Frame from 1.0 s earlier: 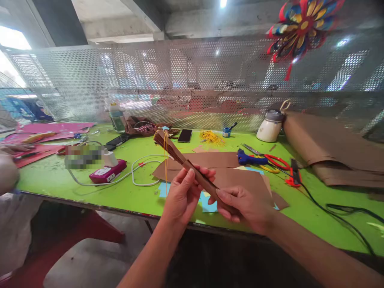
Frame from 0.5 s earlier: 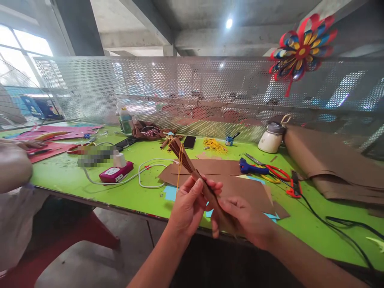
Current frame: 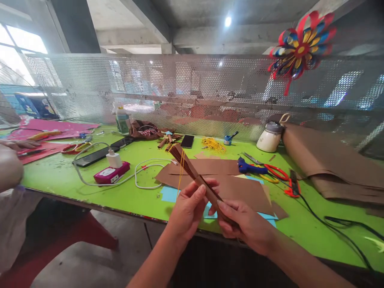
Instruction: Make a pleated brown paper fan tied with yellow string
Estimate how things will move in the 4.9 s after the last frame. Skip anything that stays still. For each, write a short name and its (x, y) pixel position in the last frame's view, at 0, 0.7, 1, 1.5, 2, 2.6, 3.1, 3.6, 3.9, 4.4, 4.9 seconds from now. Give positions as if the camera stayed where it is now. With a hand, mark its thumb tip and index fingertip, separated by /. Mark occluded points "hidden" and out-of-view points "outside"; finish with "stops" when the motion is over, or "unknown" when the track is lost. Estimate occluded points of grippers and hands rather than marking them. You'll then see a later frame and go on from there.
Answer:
pleated brown paper fan with yellow string: (203, 186) (201, 186) (204, 186) (204, 185) (199, 183) (202, 181) (207, 178) (211, 187) (205, 171) (201, 168) (204, 171)
blue hot glue gun: (250, 168) (250, 168) (250, 168) (250, 168) (250, 168) (250, 168) (250, 168) (250, 168) (250, 168) (246, 165) (243, 162)
left hand: (206, 187)/(212, 184) (205, 186)/(207, 182) (207, 186)/(211, 183) (209, 189)/(212, 183) (205, 187)/(206, 180) (205, 189)/(205, 183) (212, 183)/(209, 182) (213, 184)/(212, 183) (207, 166)/(207, 166) (202, 162)/(203, 162) (207, 163)/(208, 166)
right hand: (218, 202)/(211, 215) (221, 195)/(211, 212) (223, 194)/(216, 212) (222, 195)/(222, 214) (219, 204)/(221, 214) (220, 201)/(225, 213) (214, 202)/(214, 207) (223, 198)/(223, 203) (256, 163)/(253, 162) (253, 168)/(249, 163) (245, 163)/(237, 168)

